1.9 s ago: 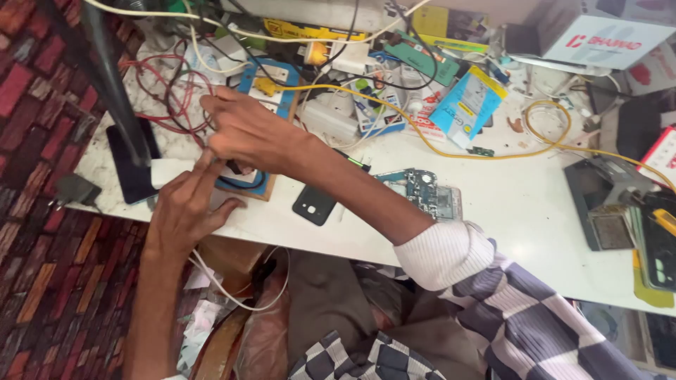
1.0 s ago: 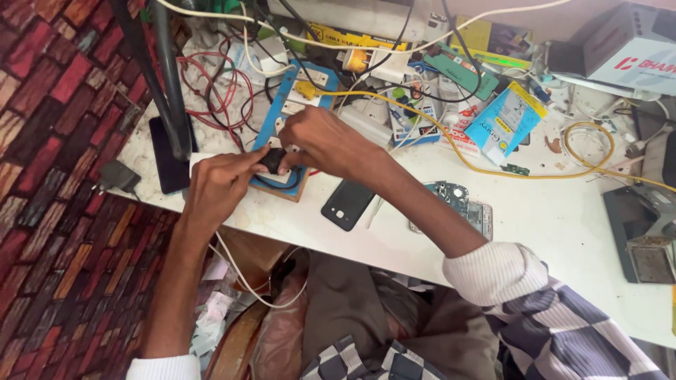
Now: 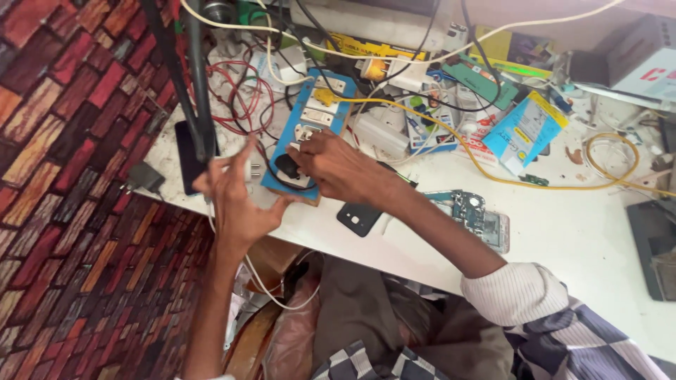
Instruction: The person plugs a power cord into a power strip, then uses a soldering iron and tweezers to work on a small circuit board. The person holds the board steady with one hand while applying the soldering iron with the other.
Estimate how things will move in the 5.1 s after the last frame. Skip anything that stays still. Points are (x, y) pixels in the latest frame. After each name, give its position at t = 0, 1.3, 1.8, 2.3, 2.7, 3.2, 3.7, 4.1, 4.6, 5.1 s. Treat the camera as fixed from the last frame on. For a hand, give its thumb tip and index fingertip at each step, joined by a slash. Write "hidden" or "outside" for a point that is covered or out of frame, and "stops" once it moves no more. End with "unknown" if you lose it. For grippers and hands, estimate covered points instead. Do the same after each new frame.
black power plug: (287, 166) (286, 159) (291, 153) (292, 164) (294, 168) (296, 173) stops
left hand: (297, 195)/(251, 140) (322, 203)/(258, 181) (321, 200)/(263, 177) (315, 209)/(285, 152) (297, 201)/(287, 158) (294, 200)/(289, 161) (293, 204)/(286, 159) (287, 198)/(290, 163) (305, 206)/(291, 158) (294, 189)/(287, 161)
right hand: (311, 175)/(287, 147) (329, 171)/(292, 142) (324, 169)/(296, 136) (324, 171)/(293, 145) (325, 170)/(297, 152) (330, 180)/(296, 156) (321, 173)/(300, 160) (337, 173)/(297, 157) (344, 179)/(297, 156) (328, 177)/(311, 168)

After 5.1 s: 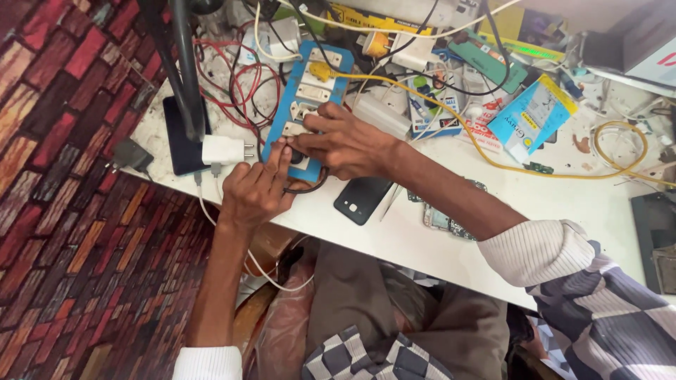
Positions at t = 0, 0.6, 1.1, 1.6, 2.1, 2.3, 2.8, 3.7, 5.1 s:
black power plug: (296, 154) (294, 146) (292, 144) (294, 144) (286, 141) (292, 141) (307, 133) stops
yellow soldering iron: hidden hidden hidden hidden hidden outside outside outside (617, 252)
left hand: (291, 172)/(284, 144) (291, 171)/(285, 142) (276, 177)/(282, 134) (270, 161)/(283, 138) (271, 155)/(277, 130) (277, 192)/(284, 139) (389, 260)/(380, 228) (397, 273)/(393, 246) (406, 215)/(386, 188)
right hand: (327, 161)/(310, 152) (332, 168)/(294, 137) (312, 153)/(290, 133) (330, 167)/(299, 134) (314, 164)/(296, 136) (338, 176)/(315, 150) outside outside outside/(636, 247)

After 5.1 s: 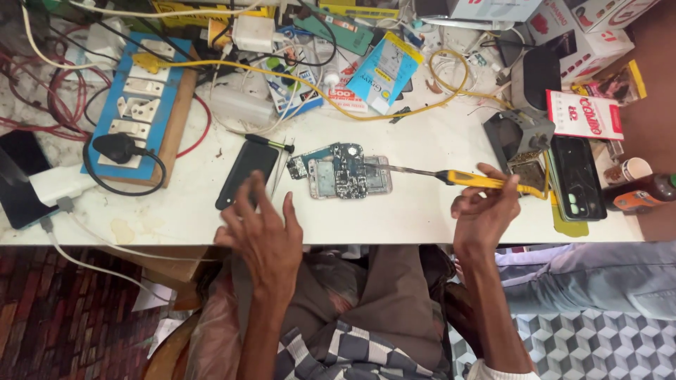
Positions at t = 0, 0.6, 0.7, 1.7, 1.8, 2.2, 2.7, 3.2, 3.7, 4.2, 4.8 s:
yellow soldering iron: (465, 178) (440, 174) (439, 172) (443, 171) (442, 175) (448, 177) (454, 180) stops
small black and green screwdriver: (269, 144) (283, 147) (285, 142) (317, 154) (316, 154) (322, 164) (317, 165) stops
left hand: (288, 201)/(260, 181) (276, 161)/(294, 145) (282, 152)/(289, 137) (319, 152)/(327, 130) (314, 151)/(327, 136) (323, 163)/(334, 151) (313, 163)/(326, 156) (314, 161)/(326, 151) (312, 161)/(324, 152) (313, 161)/(324, 157) (312, 161)/(324, 158)
right hand: (521, 179)/(481, 169) (458, 170)/(447, 166) (455, 169)/(446, 167) (443, 170)/(438, 168) (446, 171)/(438, 173) (457, 169)/(448, 174) (465, 165)/(445, 174) (465, 169)/(447, 178) (458, 173)/(444, 177) stops

